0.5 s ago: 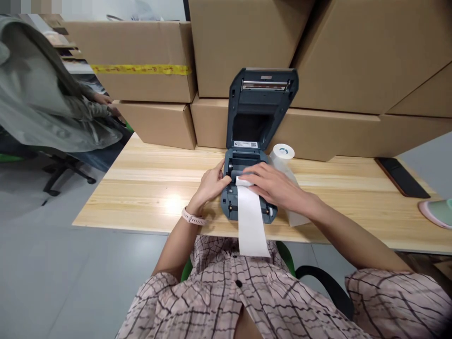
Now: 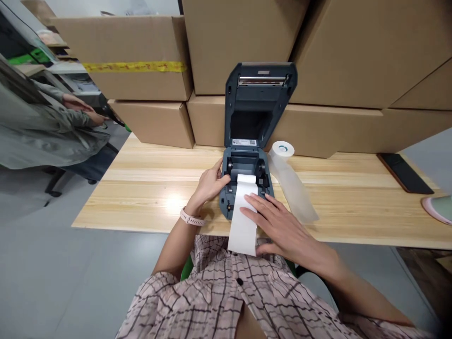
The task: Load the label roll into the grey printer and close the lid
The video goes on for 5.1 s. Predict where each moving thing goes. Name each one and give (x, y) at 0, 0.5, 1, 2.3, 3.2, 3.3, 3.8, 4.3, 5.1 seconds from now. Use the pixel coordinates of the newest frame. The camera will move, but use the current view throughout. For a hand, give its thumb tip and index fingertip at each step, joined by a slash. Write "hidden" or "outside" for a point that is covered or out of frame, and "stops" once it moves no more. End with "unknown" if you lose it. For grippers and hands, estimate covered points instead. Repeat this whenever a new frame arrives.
grey label printer with hinged lid: (249, 150) (249, 150) (249, 150) (249, 179) (248, 180) (249, 181) (250, 179) (255, 167) (249, 150)
right hand: (252, 240)/(238, 210) (264, 220)/(241, 212) (260, 219)/(241, 211) (276, 197)/(261, 179) (273, 215)/(256, 201) (273, 215)/(256, 201) (247, 209)/(245, 200) (272, 195)/(271, 149) (247, 169)/(240, 173)

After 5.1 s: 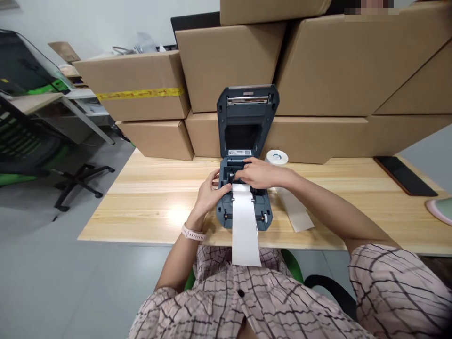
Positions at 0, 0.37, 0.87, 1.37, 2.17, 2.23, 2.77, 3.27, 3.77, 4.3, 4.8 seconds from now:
large white label roll: (277, 158) (277, 158) (277, 158) (277, 158) (277, 158) (277, 158) (285, 152) (242, 178) stops
small white paper roll with black core: (241, 187) (241, 186) (256, 183) (355, 185) (295, 170) stops
left hand: (231, 185)/(224, 169) (227, 186)/(214, 163) (226, 185)/(213, 164) (226, 185)/(214, 165) (226, 186)/(215, 164) (225, 186)/(215, 164) (225, 186)/(215, 164) (225, 186)/(215, 163) (225, 185)/(216, 164) (226, 183)/(217, 166) (236, 213)/(213, 189)
right hand: (243, 178)/(237, 182) (242, 183)/(235, 185) (263, 189)/(239, 176) (352, 191)/(349, 182) (292, 167)/(287, 149) (285, 169)/(279, 151) (280, 154)/(275, 139) (234, 192)/(229, 172) (241, 226)/(229, 210) (237, 240)/(230, 216) (267, 190)/(259, 174)

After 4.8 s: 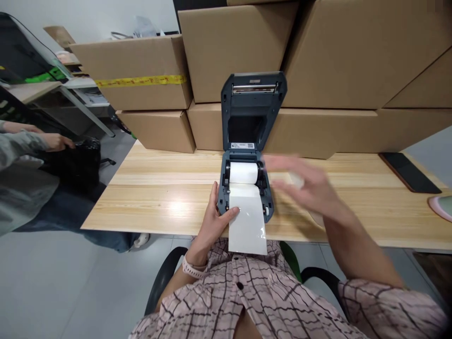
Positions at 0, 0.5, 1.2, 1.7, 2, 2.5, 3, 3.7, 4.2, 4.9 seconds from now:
grey label printer with hinged lid: (246, 153) (246, 167) (245, 184) (245, 182) (244, 184) (245, 183) (250, 172) (245, 153) stops
large white label roll: (244, 173) (244, 173) (244, 173) (244, 173) (244, 173) (244, 173) (244, 173) (244, 173) (243, 174) (289, 147)
left hand: (237, 206)/(215, 182) (238, 208)/(212, 182) (235, 196)/(214, 173) (233, 228)/(229, 234) (245, 233)/(240, 243) (223, 209)/(215, 188) (215, 194)/(217, 169) (228, 179)/(223, 163) (225, 180)/(221, 161) (224, 179)/(222, 159)

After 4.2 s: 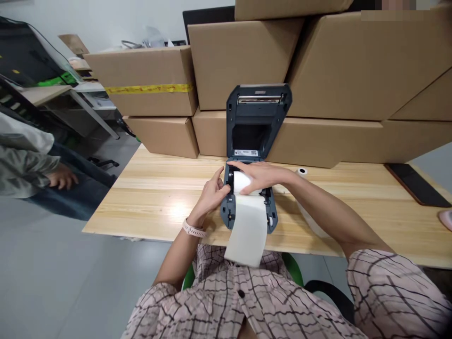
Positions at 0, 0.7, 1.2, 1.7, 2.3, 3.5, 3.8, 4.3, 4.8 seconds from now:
grey label printer with hinged lid: (250, 160) (250, 160) (250, 160) (250, 160) (250, 160) (250, 160) (250, 160) (250, 160) (250, 187)
large white label roll: (246, 182) (294, 156) (285, 164) stops
small white paper roll with black core: (302, 172) (302, 172) (302, 172) (275, 180) (243, 190) stops
left hand: (228, 187)/(224, 167) (227, 186)/(225, 166) (227, 186)/(225, 166) (227, 187)/(225, 166) (227, 186)/(226, 166) (236, 185)/(226, 166) (236, 185)/(226, 165) (236, 186)/(226, 168) (221, 194)/(210, 169)
right hand: (242, 194)/(229, 162) (290, 161)/(290, 132) (303, 164)/(300, 145) unknown

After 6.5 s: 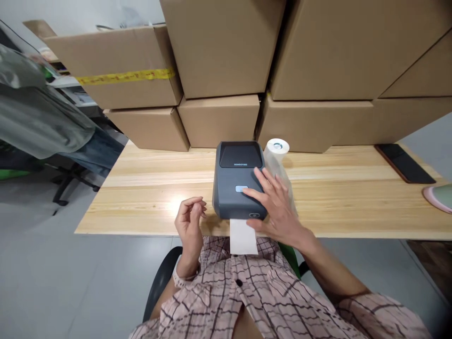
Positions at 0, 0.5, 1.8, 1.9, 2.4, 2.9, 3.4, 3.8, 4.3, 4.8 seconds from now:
grey label printer with hinged lid: (240, 181) (242, 155) (240, 148) stops
large white label roll: (277, 151) (277, 151) (277, 151) (277, 151) (277, 151) (277, 151) (275, 151) (295, 132) (238, 164) (235, 165)
small white paper roll with black core: (238, 178) (238, 178) (236, 179) (235, 179) (409, 209) (297, 161) (293, 160) (289, 160) stops
left hand: (197, 202)/(201, 201) (221, 179)/(216, 168) (222, 174)/(210, 151) stops
right hand: (244, 220)/(241, 188) (264, 106)/(264, 58) (237, 177)/(233, 178) (236, 181)/(233, 177) (404, 196)/(395, 200) (291, 167)/(290, 159) (276, 158)/(271, 140) (286, 126)/(280, 120) (231, 178)/(227, 159) (235, 194)/(224, 181)

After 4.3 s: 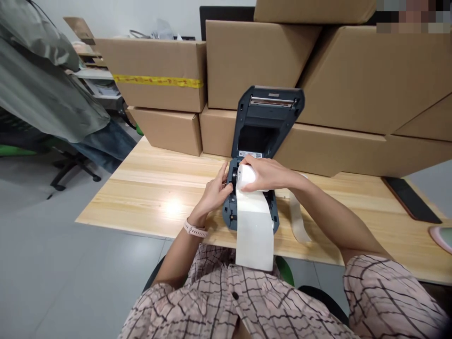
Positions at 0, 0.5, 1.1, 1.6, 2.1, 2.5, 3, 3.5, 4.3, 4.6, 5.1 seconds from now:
grey label printer with hinged lid: (255, 160) (255, 160) (255, 160) (255, 160) (253, 163) (253, 190) (251, 193) (255, 192) (257, 193) (255, 193) (263, 188)
left hand: (232, 185)/(226, 161) (232, 185)/(227, 161) (233, 185)/(228, 162) (240, 198)/(223, 175) (245, 218)/(220, 187) (221, 205)/(209, 176) (240, 208)/(224, 182) (227, 231)/(224, 247) (213, 213)/(216, 211) (233, 224)/(225, 195) (231, 217)/(228, 184)
right hand: (243, 190)/(241, 170) (248, 207)/(237, 191) (244, 239)/(237, 218) (252, 253)/(242, 220) (325, 100)/(294, 88) (279, 226)/(267, 199) (269, 224)/(265, 211) (276, 226)/(266, 211) (252, 216)/(255, 216) (278, 221)/(286, 198) (293, 225)/(290, 189)

